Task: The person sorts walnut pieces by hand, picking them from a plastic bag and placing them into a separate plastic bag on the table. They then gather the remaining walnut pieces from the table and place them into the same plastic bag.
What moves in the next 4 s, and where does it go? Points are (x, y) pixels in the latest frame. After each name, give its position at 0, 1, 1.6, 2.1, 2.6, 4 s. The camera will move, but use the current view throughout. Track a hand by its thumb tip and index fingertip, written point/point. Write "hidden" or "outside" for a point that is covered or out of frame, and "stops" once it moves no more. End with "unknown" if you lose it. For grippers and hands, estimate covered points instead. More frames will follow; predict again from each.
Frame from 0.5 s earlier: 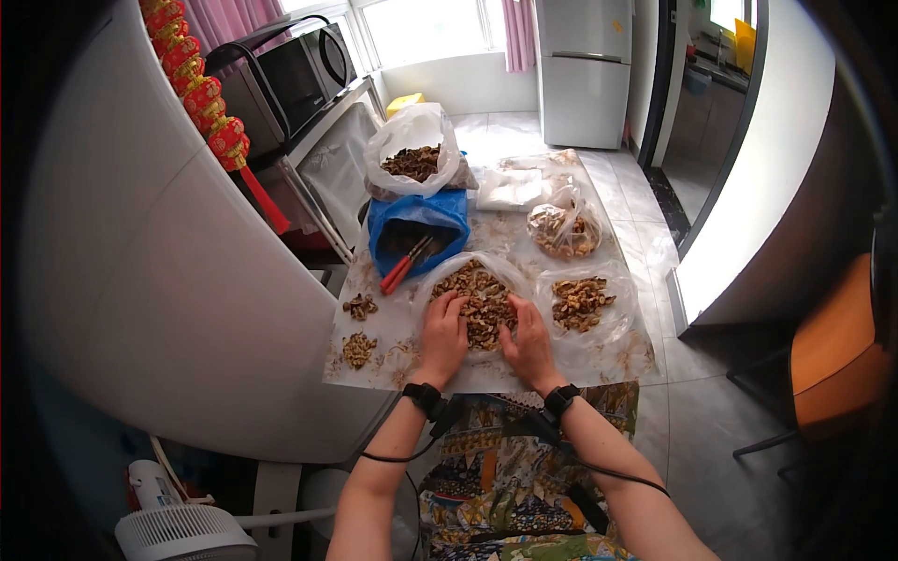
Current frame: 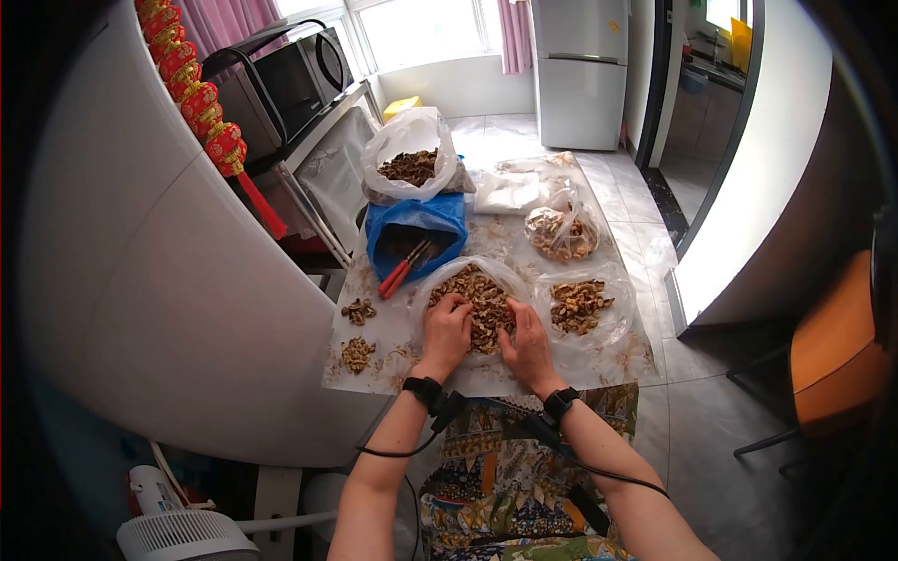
walnut piece: hidden (464, 305) (486, 326) stops
left hand: (468, 316)/(470, 306) (464, 310)/(462, 298) (482, 331)/(481, 318) stops

